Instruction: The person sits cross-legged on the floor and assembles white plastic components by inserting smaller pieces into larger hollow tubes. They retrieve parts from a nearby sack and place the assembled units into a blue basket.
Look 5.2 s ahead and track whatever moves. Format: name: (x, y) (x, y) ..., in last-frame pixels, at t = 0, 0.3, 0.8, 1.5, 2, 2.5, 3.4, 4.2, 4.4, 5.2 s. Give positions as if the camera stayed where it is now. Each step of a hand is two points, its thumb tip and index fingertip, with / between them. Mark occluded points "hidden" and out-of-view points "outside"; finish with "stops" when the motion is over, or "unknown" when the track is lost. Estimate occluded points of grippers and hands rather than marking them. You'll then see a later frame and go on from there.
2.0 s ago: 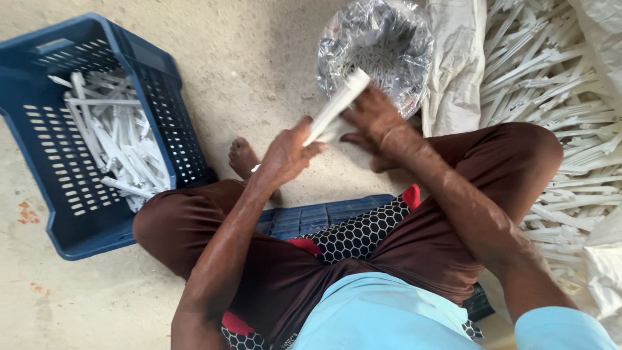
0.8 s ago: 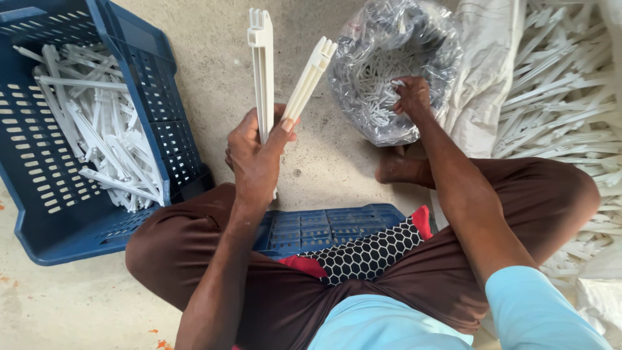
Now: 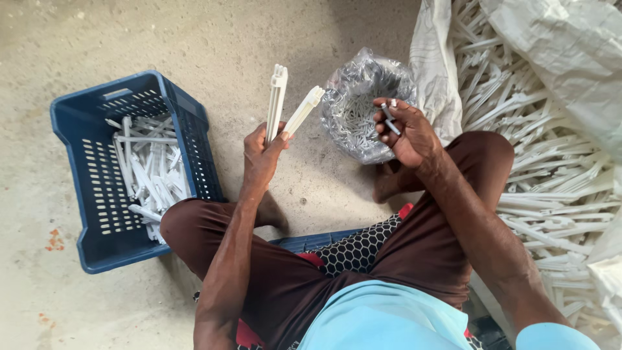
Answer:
long white slotted plastic tube: (290, 128) (294, 140) (301, 166) (307, 170) stops
long white slotted plastic tube: (273, 121) (276, 131) (288, 157) (295, 162) stops
handful of small white plastic inserts: (390, 117) (380, 132) (375, 143) (351, 149) (347, 152) (351, 150) hidden hidden hidden hidden
left hand: (287, 134)/(288, 128) (290, 148)/(289, 143) (300, 165)/(298, 162) (306, 170)/(305, 167) stops
right hand: (394, 106)/(380, 105) (377, 128)/(371, 118) (374, 128)/(368, 131) (355, 147)/(355, 143) (350, 151)/(349, 148) (351, 148)/(352, 146) (352, 146)/(357, 153) (350, 147)/(358, 158) (351, 146)/(358, 156) (350, 152)/(361, 159)

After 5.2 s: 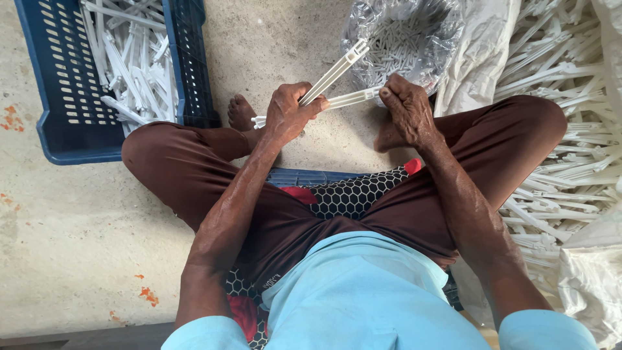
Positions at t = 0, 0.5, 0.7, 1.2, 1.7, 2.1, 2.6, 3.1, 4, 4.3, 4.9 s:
right hand: (382, 89)/(391, 101) (382, 92)/(388, 97) (377, 86)/(384, 101) (378, 83)/(387, 93) (376, 84)/(384, 95) (378, 84)/(386, 95) (376, 83)/(384, 93) (377, 84)/(387, 99) (379, 80)/(387, 91) (374, 77)/(383, 93) (379, 74)/(384, 96)

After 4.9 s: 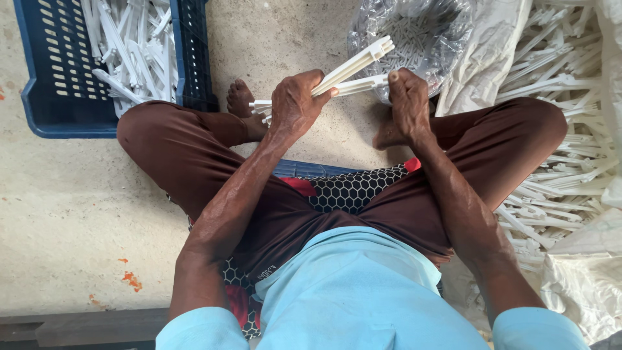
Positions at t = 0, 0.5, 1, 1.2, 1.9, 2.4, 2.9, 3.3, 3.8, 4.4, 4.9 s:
long white slotted plastic tube: (324, 92) (322, 93) (201, 26) (87, 5) (146, 55) stops
long white slotted plastic tube: (327, 83) (330, 85) (218, 5) (243, 22) (321, 77) (327, 87) (327, 90) stops
handful of small white plastic inserts: hidden hidden (397, 106) (400, 91) (417, 75) (400, 72) (392, 83) (407, 71) (396, 74) (392, 77) hidden
left hand: (337, 91)/(323, 91) (335, 93)/(323, 90) (229, 7)/outside outside (323, 77)/(328, 68) (332, 87)/(331, 85) (334, 90)/(333, 91) (332, 89)/(332, 88) (336, 91)/(334, 89) stops
right hand: (391, 72)/(393, 96) (391, 69)/(392, 96) (393, 98)/(395, 87) (396, 98)/(402, 82) (422, 64)/(422, 63) (409, 70)/(411, 67) (390, 83)/(398, 80) (406, 72)/(409, 59) (401, 73)/(404, 67) (395, 74)/(396, 75) (401, 68)/(400, 90)

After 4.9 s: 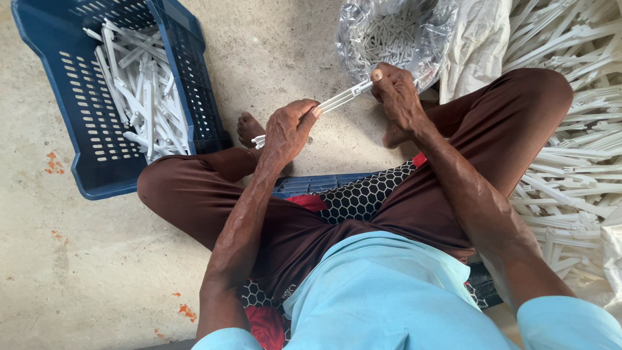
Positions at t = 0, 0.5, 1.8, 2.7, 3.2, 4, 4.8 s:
right hand: (374, 72)/(382, 92) (371, 76)/(379, 97) (373, 82)/(379, 98) (367, 81)/(376, 98) (370, 80)/(376, 97) (367, 90)/(375, 91) (362, 82)/(371, 99)

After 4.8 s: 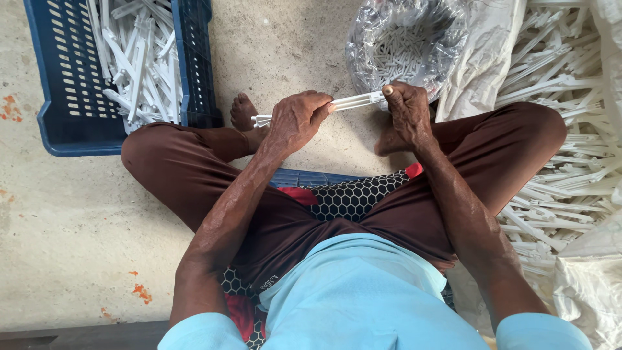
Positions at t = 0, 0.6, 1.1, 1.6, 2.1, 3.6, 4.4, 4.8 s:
long white slotted plastic tube: (324, 107) (322, 108) (320, 106) (322, 106) (320, 106) (124, 32) hidden hidden
left hand: (333, 107)/(331, 105) (332, 107)/(330, 105) (333, 107)/(330, 105) (332, 106)/(330, 103) (332, 104)/(328, 102) (114, 5)/outside (301, 53)/(301, 46) (318, 62)/(314, 53)
right hand: (385, 85)/(387, 104) (385, 85)/(388, 97) (382, 83)/(385, 105) (383, 86)/(388, 99) (384, 88)/(390, 97) (409, 80)/(410, 73) (499, 180)/(504, 171) (488, 170)/(498, 166)

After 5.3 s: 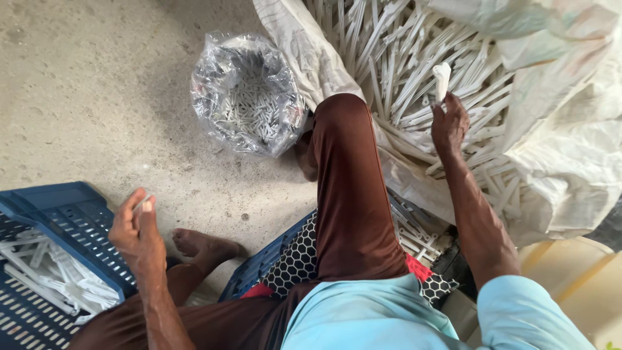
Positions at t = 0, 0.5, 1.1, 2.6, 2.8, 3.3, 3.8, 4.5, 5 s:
long white slotted plastic tube: (442, 99) (246, 149) (139, 255) (167, 253) (173, 251) (167, 249) (167, 252) stops
left hand: (148, 205)/(140, 193) (144, 234)/(134, 205) (137, 246)/(146, 235) (171, 241)/(179, 240) (174, 238)/(183, 234) (170, 238)/(177, 233) (172, 240)/(177, 238) stops
right hand: (436, 105)/(448, 91) (267, 164)/(260, 158) (206, 202)/(194, 191) (201, 203)/(194, 202) (207, 202)/(202, 199) (197, 204)/(195, 203) (194, 203)/(200, 199) (189, 207)/(209, 206) (185, 213)/(199, 201)

